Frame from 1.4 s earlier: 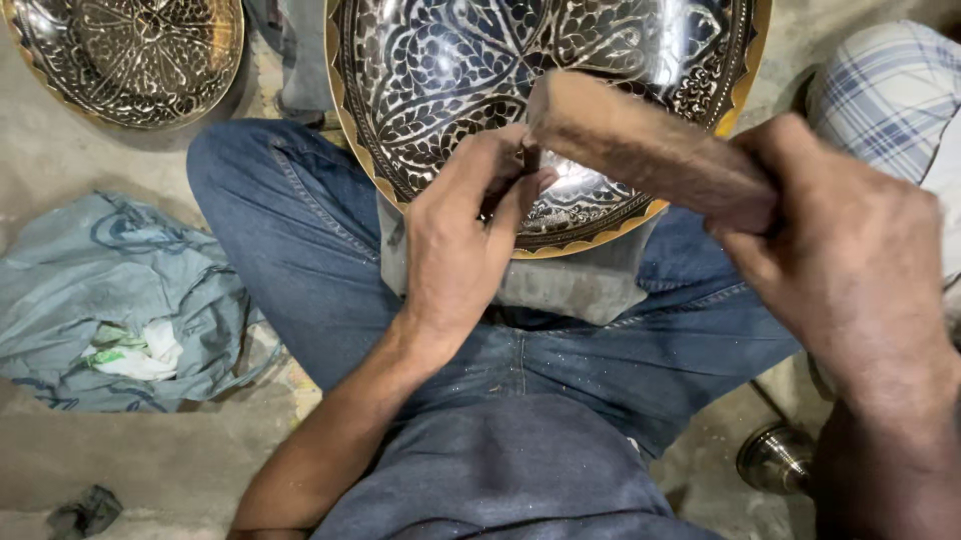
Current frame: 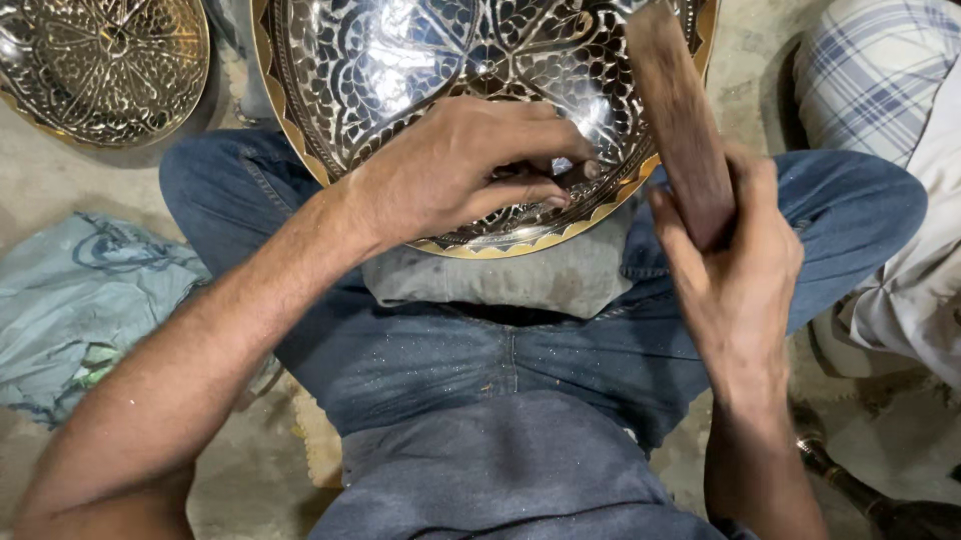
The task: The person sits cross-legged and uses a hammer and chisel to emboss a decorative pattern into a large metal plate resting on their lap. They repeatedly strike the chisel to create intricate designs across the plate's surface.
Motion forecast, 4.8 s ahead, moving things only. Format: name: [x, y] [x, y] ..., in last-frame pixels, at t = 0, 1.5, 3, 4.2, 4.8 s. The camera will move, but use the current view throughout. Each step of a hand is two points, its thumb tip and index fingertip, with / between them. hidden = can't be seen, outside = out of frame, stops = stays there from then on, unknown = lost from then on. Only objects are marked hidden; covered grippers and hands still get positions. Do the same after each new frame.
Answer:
wooden mallet stick: [683, 127] [645, 225] [640, 222] [724, 268] [715, 262]
small metal chisel: [574, 175] [568, 177] [565, 182] [582, 215] [575, 210]
left hand: [574, 206]/[600, 148] [565, 208]/[591, 155] [562, 210]/[596, 159] [563, 237]/[606, 205] [563, 232]/[605, 199]
right hand: [658, 202]/[715, 148] [671, 312]/[701, 221] [659, 297]/[691, 221] [654, 321]/[710, 271] [666, 322]/[735, 256]

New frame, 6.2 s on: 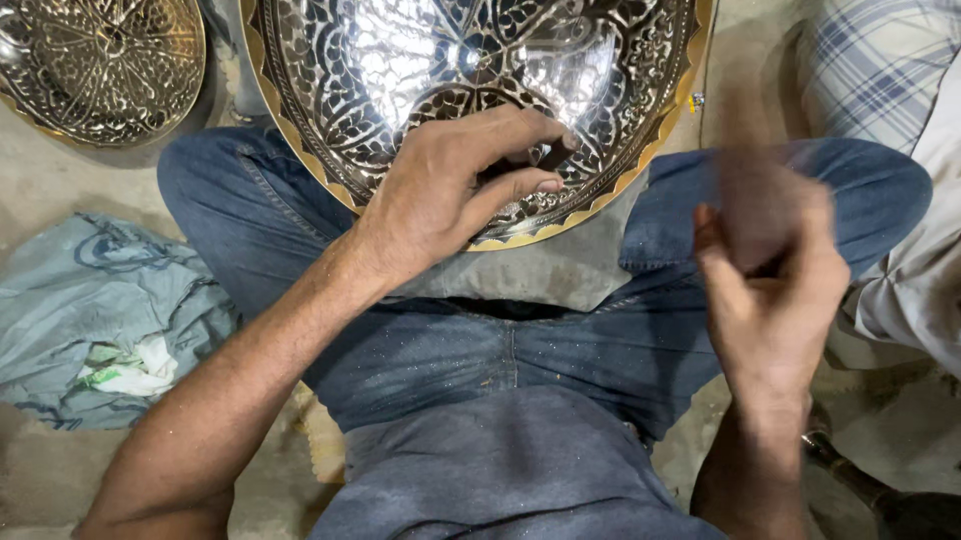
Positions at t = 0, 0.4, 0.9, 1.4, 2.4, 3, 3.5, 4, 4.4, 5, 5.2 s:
wooden mallet stick: [751, 180] [650, 183] [713, 180] [723, 191] [703, 199] [727, 188] [658, 211] [680, 211] [722, 169] [642, 122] [642, 124]
small metal chisel: [554, 156] [552, 152] [555, 154] [554, 154] [557, 160] [552, 168] [562, 175] [563, 174] [531, 149] [525, 144] [525, 144]
left hand: [550, 188]/[557, 138] [551, 184]/[559, 128] [551, 185]/[558, 134] [553, 183]/[560, 132] [551, 190]/[562, 141] [550, 198]/[563, 154] [555, 209]/[574, 155] [555, 210]/[572, 161] [542, 180]/[541, 129] [538, 177]/[520, 124] [533, 176]/[516, 126]
right hand: [694, 217]/[746, 174] [686, 260]/[711, 195] [679, 225]/[732, 178] [670, 255]/[723, 212] [665, 255]/[717, 200] [684, 240]/[738, 212] [678, 278]/[707, 212] [669, 278]/[710, 212] [681, 238]/[737, 196] [697, 192]/[725, 130] [705, 190]/[739, 136]

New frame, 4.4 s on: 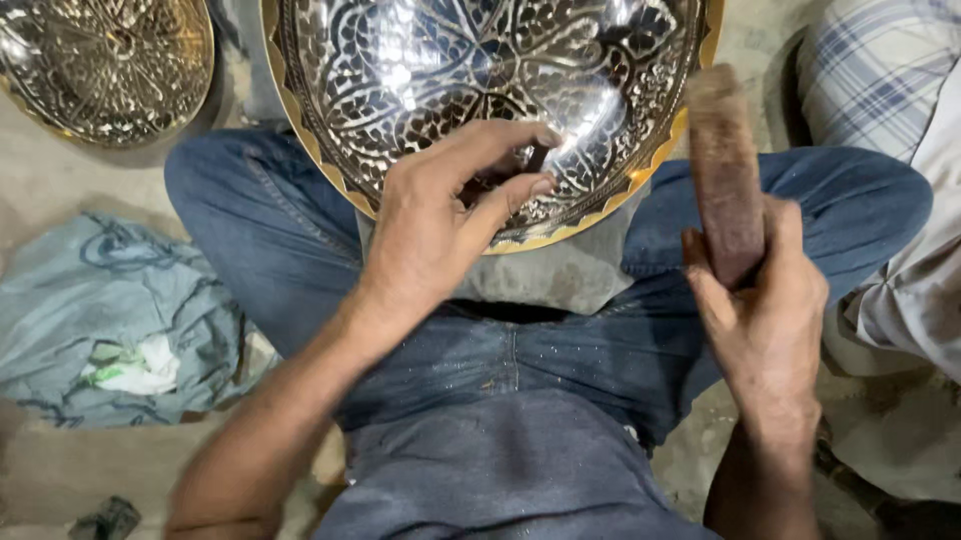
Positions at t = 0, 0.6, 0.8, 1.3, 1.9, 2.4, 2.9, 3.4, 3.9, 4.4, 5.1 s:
wooden mallet stick: [725, 177] [647, 130] [647, 132] [712, 103] [710, 97] [653, 152] [684, 120] [691, 113] [644, 141] [654, 148] [663, 151]
small metal chisel: [538, 156] [531, 150] [531, 151] [530, 151] [530, 151] [529, 157] [532, 154] [524, 153] [518, 157] [514, 150] [552, 167]
left hand: [548, 186]/[547, 137] [543, 183]/[527, 131] [539, 182]/[523, 133] [538, 182]/[522, 131] [536, 179]/[526, 128] [536, 182]/[526, 133] [537, 184]/[527, 131] [538, 185]/[528, 134] [529, 186]/[515, 143] [534, 181]/[511, 144] [552, 196]/[546, 149]
right hand: [684, 245]/[740, 204] [700, 199]/[728, 139] [708, 197]/[743, 145] [725, 180]/[765, 122] [704, 179]/[760, 137] [736, 210]/[754, 159] [720, 189]/[756, 135] [724, 182]/[763, 103] [733, 194]/[744, 133] [720, 171]/[744, 120] [706, 228]/[741, 172]

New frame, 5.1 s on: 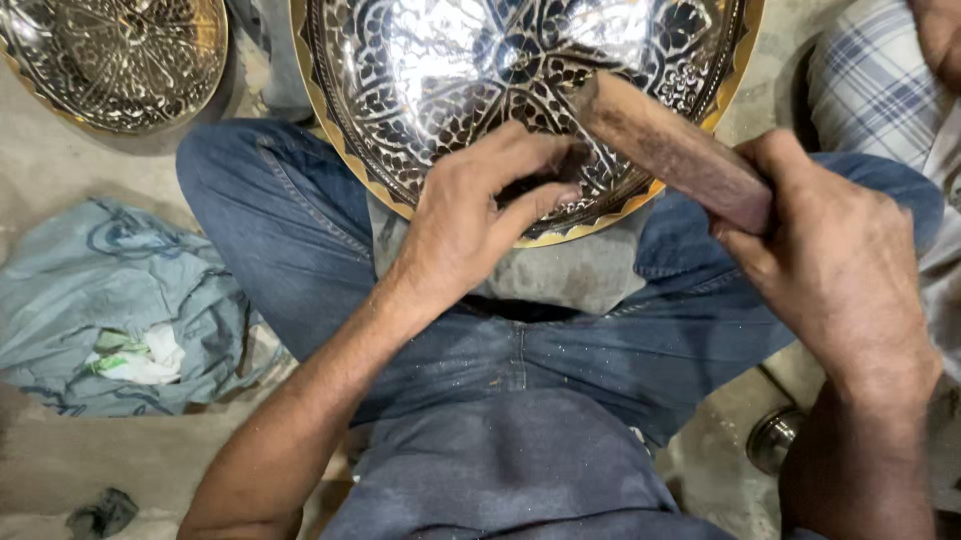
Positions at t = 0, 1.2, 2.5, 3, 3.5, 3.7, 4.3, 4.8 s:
wooden mallet stick: [679, 153] [680, 170] [674, 173] [737, 156] [756, 132] [753, 134] [719, 177] [796, 186]
small metal chisel: [571, 165] [560, 158] [563, 159] [566, 160] [567, 162] [569, 163] [576, 177] [586, 180]
left hand: [570, 194]/[565, 147] [570, 188]/[563, 134] [571, 187]/[567, 133] [568, 190]/[565, 136] [570, 188]/[566, 134] [569, 193]/[568, 140] [568, 208]/[574, 159] [579, 206]/[588, 157]
right hand: [719, 230]/[757, 176] [735, 237]/[766, 183] [731, 243]/[758, 196] [714, 216]/[751, 174] [712, 221]/[770, 175] [717, 223]/[773, 169] [737, 245]/[784, 197] [718, 247]/[758, 239]

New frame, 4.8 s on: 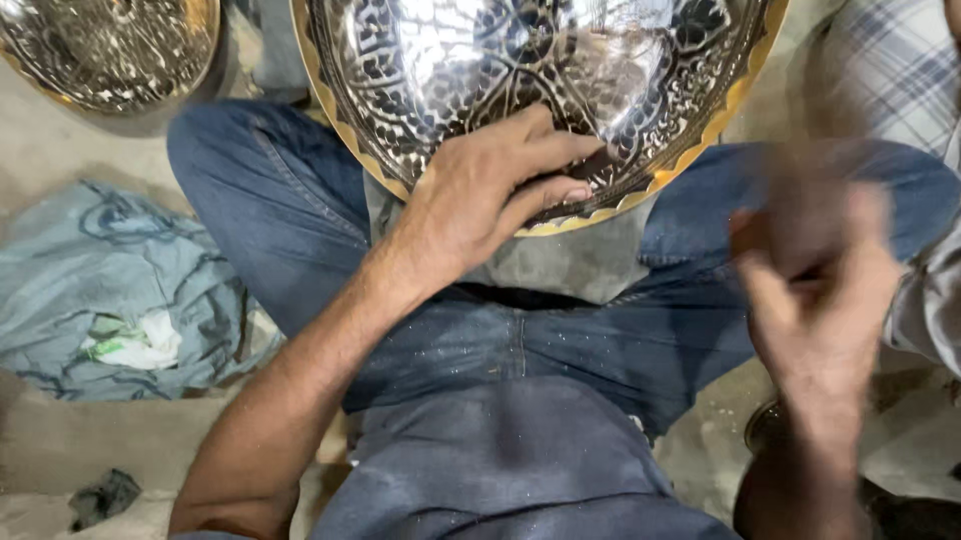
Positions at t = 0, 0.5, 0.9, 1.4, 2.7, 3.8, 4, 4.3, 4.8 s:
wooden mallet stick: [808, 172] [690, 197] [776, 120] [744, 129] [635, 121] [683, 76] [687, 79] [646, 138] [678, 92]
small metal chisel: [592, 165] [587, 164] [491, 125] [519, 136] [513, 149] [517, 137] [518, 138] [517, 148] [521, 137]
large engraved metal plate: [536, 57] [536, 57] [536, 57] [563, 48] [556, 57] stops
left hand: [585, 192]/[594, 140] [585, 186]/[588, 143] [519, 147]/[506, 102] [533, 166]/[523, 108] [523, 168]/[503, 114] [525, 165]/[508, 116] stops
right hand: [725, 235]/[766, 227] [711, 268]/[747, 219] [686, 193]/[743, 178] [647, 203]/[735, 179] [739, 179]/[771, 127] [732, 187]/[779, 105] [731, 189]/[778, 105] [748, 190]/[771, 140] [726, 180]/[761, 102]

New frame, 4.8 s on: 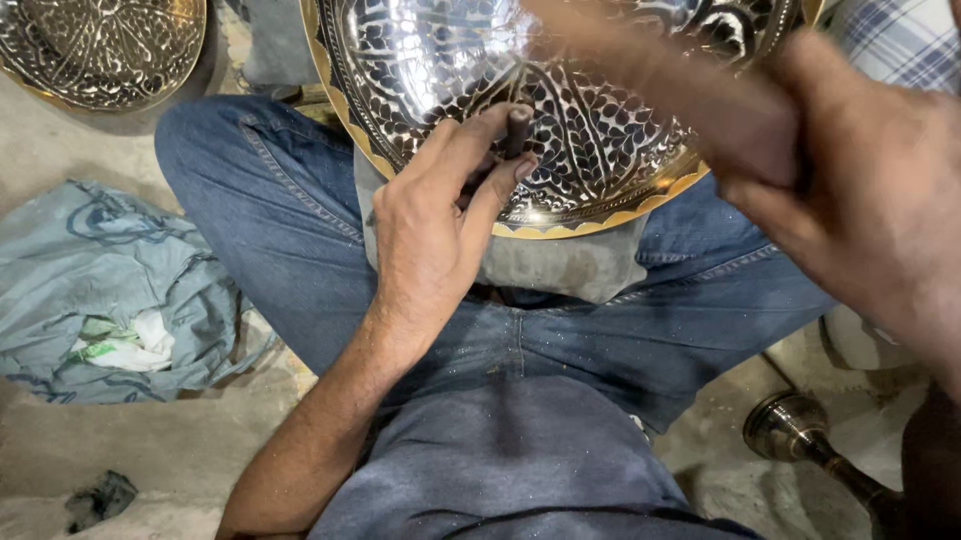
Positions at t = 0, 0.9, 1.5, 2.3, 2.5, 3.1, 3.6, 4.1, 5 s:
wooden mallet stick: [676, 87] [630, 108] [665, 53] [919, 214] outside [780, 35] [691, 118] [692, 134] [747, 109]
small metal chisel: [515, 135] [502, 143] [451, 148] [457, 139] [447, 131] [596, 118] [589, 124] [587, 124] [595, 119]
large engraved metal plate: [550, 57] [550, 57] [550, 57] [512, 35] [494, 11] [486, 31] stops
left hand: [523, 165]/[504, 111] [521, 163]/[491, 135] [479, 159]/[454, 132] [479, 158]/[456, 133] [474, 144]/[453, 120] [602, 156]/[604, 93] [586, 161]/[583, 104] [592, 157]/[594, 94] [595, 155]/[597, 91]
right hand: [725, 177]/[762, 97] [732, 146]/[749, 99] [752, 144]/[787, 43] [780, 91]/[877, 46] [741, 32]/outside [699, 130]/[758, 87] [723, 204]/[759, 130] [740, 196]/[780, 156] [750, 178]/[808, 121]

